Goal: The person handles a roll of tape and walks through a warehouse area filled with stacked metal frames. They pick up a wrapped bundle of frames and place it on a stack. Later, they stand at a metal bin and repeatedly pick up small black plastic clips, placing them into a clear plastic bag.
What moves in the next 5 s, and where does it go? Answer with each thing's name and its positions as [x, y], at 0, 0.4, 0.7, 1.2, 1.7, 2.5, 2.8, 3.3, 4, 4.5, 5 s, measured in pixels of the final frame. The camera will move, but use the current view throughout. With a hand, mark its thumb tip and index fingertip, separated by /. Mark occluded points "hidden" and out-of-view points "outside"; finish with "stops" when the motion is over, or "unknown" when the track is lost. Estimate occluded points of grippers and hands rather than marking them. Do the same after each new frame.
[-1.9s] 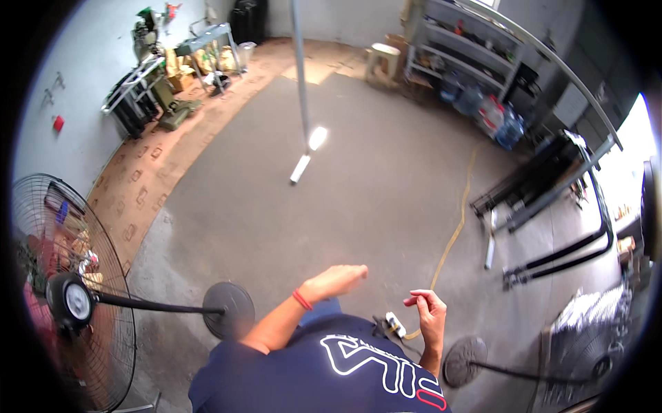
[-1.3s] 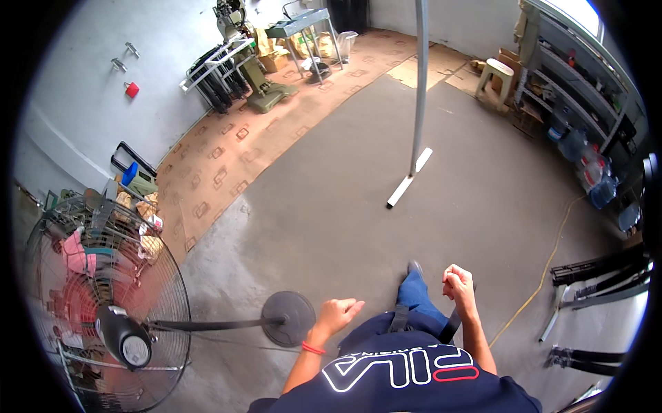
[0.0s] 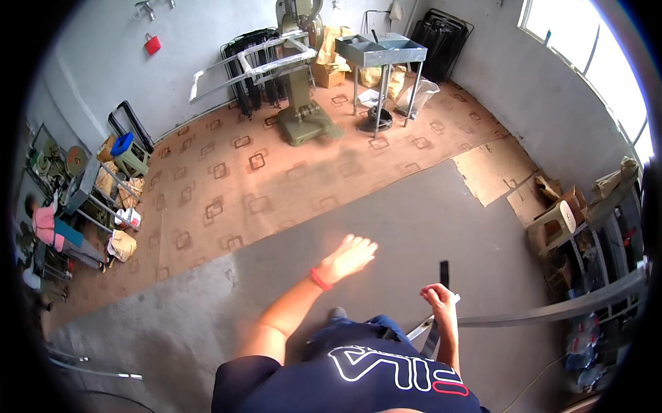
left hand: [370, 260]/[368, 253] [360, 237]/[360, 236] [346, 185]/[342, 186] [413, 135]/[417, 135] [435, 96]/[440, 98] [442, 70]/[443, 71] [439, 64]/[441, 66] [409, 51]/[409, 51] [401, 53]/[401, 53] [405, 58]/[403, 57] [409, 53]/[407, 54]
right hand: [428, 291]/[422, 291] [435, 237]/[430, 238] [427, 155]/[425, 157] [417, 116]/[415, 111] [438, 81]/[435, 83] [460, 81]/[460, 81] [454, 88]/[453, 90] [445, 64]/[443, 65] [401, 61]/[399, 61] [412, 53]/[411, 53] [414, 48]/[411, 48]

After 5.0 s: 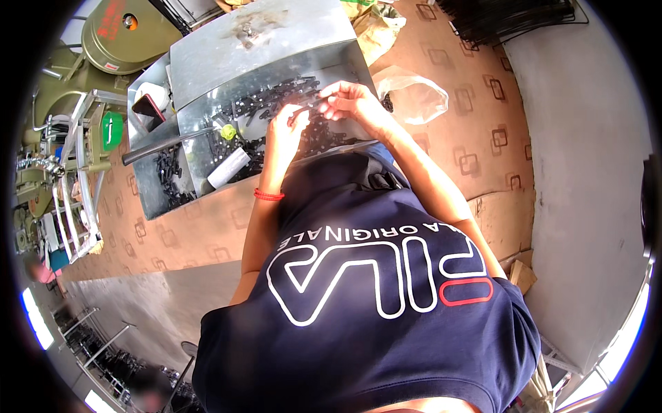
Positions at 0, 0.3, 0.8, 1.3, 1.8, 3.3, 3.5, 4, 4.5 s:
bunch of small black plastic clips: [313, 104] [325, 103] [346, 93] [342, 95] [342, 94] [331, 96] [335, 96] stops
left hand: [306, 115]/[305, 111] [317, 111]/[322, 123] [314, 109]/[313, 119] [286, 119]/[300, 104] [278, 125]/[284, 113] [325, 90]/[321, 85] [295, 94]/[294, 83] [279, 137]/[280, 123] [286, 137]/[292, 123]
right hand: [332, 97]/[322, 95] [334, 95]/[327, 92] [346, 90]/[334, 99] [336, 99]/[330, 98] [336, 100]/[329, 98] [333, 101]/[324, 95] [337, 99]/[327, 94] [334, 104]/[324, 97] [333, 107]/[326, 97]

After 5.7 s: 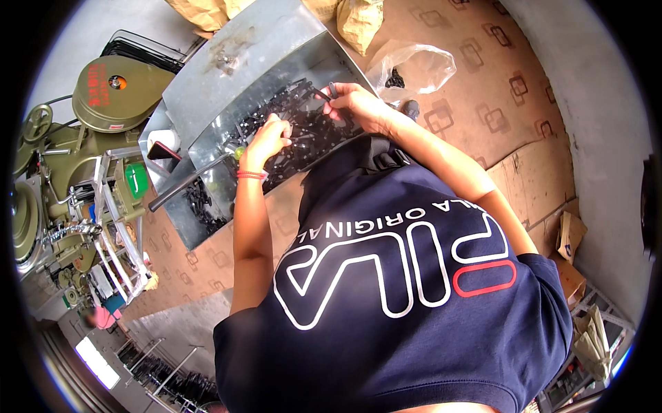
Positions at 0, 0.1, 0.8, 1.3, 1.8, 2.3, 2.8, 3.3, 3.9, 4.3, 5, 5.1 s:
bunch of small black plastic clips: [326, 95] [325, 94] [324, 101] [329, 99] [333, 98] [331, 100] [328, 100] [333, 102] [346, 84] [342, 88] [341, 112] [340, 112]
left hand: [289, 145]/[284, 136] [286, 139]/[282, 134] [315, 85]/[315, 86] [291, 147]/[289, 138] [306, 108]/[302, 105] [304, 86]/[301, 82] [287, 137]/[284, 127] [307, 96]/[314, 88] [341, 114]/[339, 107] [330, 109]/[322, 102] [302, 131]/[301, 120] [301, 129]/[299, 121]
right hand: [329, 105]/[319, 98] [330, 104]/[319, 98] [330, 106]/[321, 96] [332, 107]/[322, 95] [330, 106]/[321, 96] [332, 105]/[324, 95] [332, 106]/[324, 96] [333, 98]/[324, 94] [345, 95]/[333, 87] [338, 97]/[331, 94] stops

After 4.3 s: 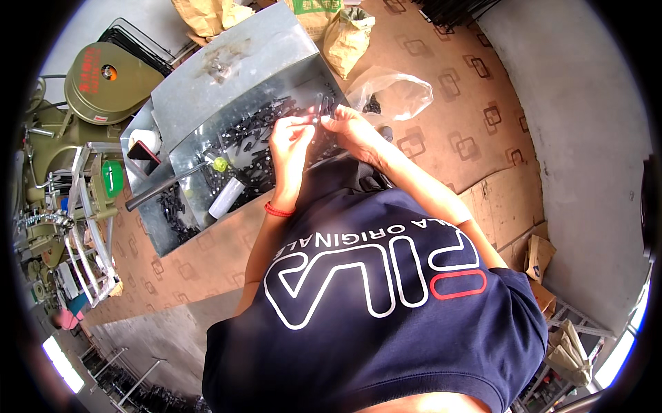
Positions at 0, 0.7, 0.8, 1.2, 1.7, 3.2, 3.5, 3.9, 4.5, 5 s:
bunch of small black plastic clips: [326, 109] [322, 132] [321, 132] [323, 127] [328, 117] [323, 122] [319, 119] [319, 125] stops
left hand: [312, 128]/[306, 121] [281, 148]/[281, 137] [280, 146]/[279, 138] [275, 106]/[277, 100] [306, 125]/[311, 124] [309, 131]/[301, 128] [308, 132]/[308, 125] [307, 136]/[311, 125] [317, 143]/[311, 124] [312, 139]/[311, 125]
right hand: [321, 118]/[315, 114] [320, 119]/[313, 119] [321, 119]/[314, 117] [322, 117]/[315, 114] [324, 117]/[318, 110] [319, 113]/[313, 115] [320, 104]/[305, 115] [328, 114]/[308, 115] [327, 124]/[308, 116] [332, 107]/[308, 114]

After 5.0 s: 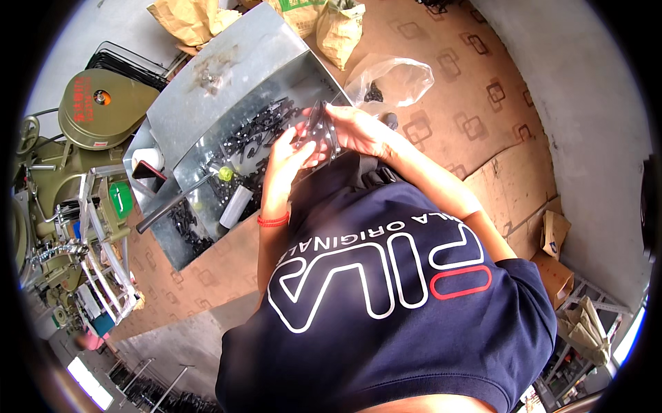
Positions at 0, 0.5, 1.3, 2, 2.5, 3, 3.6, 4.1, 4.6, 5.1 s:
bunch of small black plastic clips: [322, 128] [323, 128] [320, 124] [304, 123] [302, 124] [296, 127] [302, 121] [307, 119] [314, 118] [318, 117]
left hand: [313, 139]/[312, 125] [309, 138]/[313, 130] [321, 138]/[315, 125] [314, 139]/[306, 126] [310, 138]/[310, 132] [304, 134]/[304, 129] [298, 130]/[301, 130] [301, 131]/[299, 132] [296, 129]/[305, 126] [306, 126]/[305, 121]
right hand: [330, 105]/[307, 115] [328, 102]/[307, 114] [324, 112]/[307, 110] [314, 139]/[293, 118] [313, 133]/[301, 125] [309, 136]/[304, 134] [309, 123]/[306, 121] [315, 111]/[309, 117] stops

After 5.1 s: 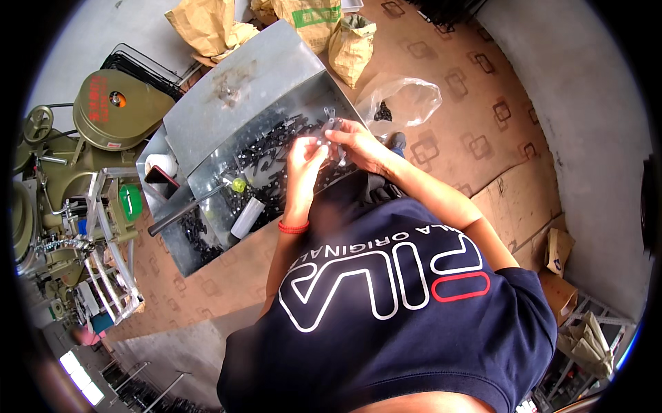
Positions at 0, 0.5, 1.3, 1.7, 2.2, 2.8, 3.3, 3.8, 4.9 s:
left hand: [320, 142]/[319, 137] [293, 161]/[295, 148] [295, 155]/[295, 152] [305, 167]/[300, 156] [273, 134]/[273, 133] [308, 148]/[309, 134] [326, 157]/[322, 144] [285, 147]/[283, 138] [276, 152]/[282, 148]

